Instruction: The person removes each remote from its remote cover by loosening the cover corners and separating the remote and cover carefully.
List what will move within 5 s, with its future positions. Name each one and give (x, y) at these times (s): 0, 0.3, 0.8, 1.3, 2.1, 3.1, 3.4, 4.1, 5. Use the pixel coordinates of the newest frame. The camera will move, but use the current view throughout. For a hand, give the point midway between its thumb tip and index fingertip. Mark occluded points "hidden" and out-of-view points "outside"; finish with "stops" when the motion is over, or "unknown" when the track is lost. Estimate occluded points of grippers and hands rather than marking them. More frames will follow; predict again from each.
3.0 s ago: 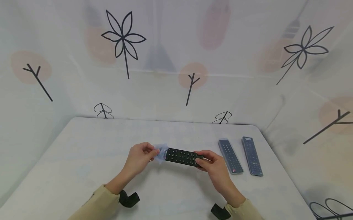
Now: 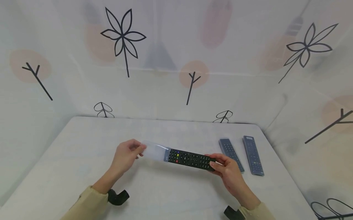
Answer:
long black remote with colored buttons: (190, 159) (191, 161) (190, 162) (186, 169) (179, 177) (172, 170) (170, 167) (163, 160) (155, 156)
translucent bluish remote cover: (156, 152) (154, 152) (145, 150) (140, 156) (143, 157) (144, 154) stops
left hand: (149, 149) (148, 148) (143, 144) (141, 145) (147, 143) (145, 146) stops
right hand: (214, 161) (214, 161) (213, 163) (210, 164) (201, 164) (193, 155) (189, 152) (178, 145) (167, 141)

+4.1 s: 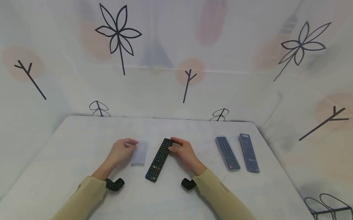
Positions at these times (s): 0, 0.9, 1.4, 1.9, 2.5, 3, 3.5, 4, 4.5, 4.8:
long black remote with colored buttons: (160, 159) (152, 154) stops
right hand: (175, 143) (164, 140) (162, 140) (163, 139) (173, 138) (195, 143) (222, 153) (239, 155) stops

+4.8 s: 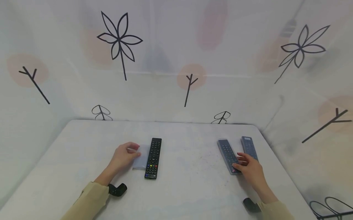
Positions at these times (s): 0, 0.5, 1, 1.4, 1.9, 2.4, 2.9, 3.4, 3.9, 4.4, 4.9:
shorter black remote: (229, 156) (229, 157) (228, 157) (226, 157) (220, 157) (212, 158) (201, 161) (189, 165) (181, 169) (180, 169) (178, 168)
translucent bluish remote cover: (229, 156) (229, 157) (228, 157) (226, 157) (220, 157) (212, 158) (201, 161) (189, 165) (181, 169) (180, 169) (178, 168)
left hand: (143, 151) (143, 152) (143, 152) (143, 151) (142, 152) (143, 150) (152, 150) (167, 155) (173, 155) stops
right hand: (242, 161) (241, 162) (239, 161) (239, 161) (232, 160) (225, 162) (215, 164) (204, 168) (196, 172) (193, 172) (190, 176)

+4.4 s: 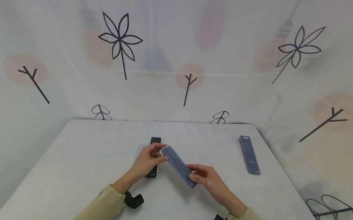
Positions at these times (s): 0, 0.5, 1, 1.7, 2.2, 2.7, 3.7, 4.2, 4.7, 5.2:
shorter black remote: (179, 167) (178, 167) (181, 163) (179, 163) (173, 163) stops
left hand: (172, 153) (172, 153) (173, 152) (174, 149) (177, 152) (179, 155) stops
right hand: (192, 171) (190, 174) (193, 168) (189, 171) (185, 173) (191, 160) (183, 156) (181, 153) (181, 154) (184, 155)

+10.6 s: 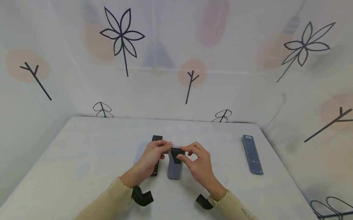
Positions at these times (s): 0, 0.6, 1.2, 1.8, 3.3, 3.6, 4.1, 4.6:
left hand: (177, 146) (178, 146) (173, 152) (175, 157) (176, 156) (176, 157) (173, 157) (173, 159)
right hand: (183, 153) (184, 154) (189, 153) (189, 155) (189, 158) (187, 157) (187, 156) (189, 161)

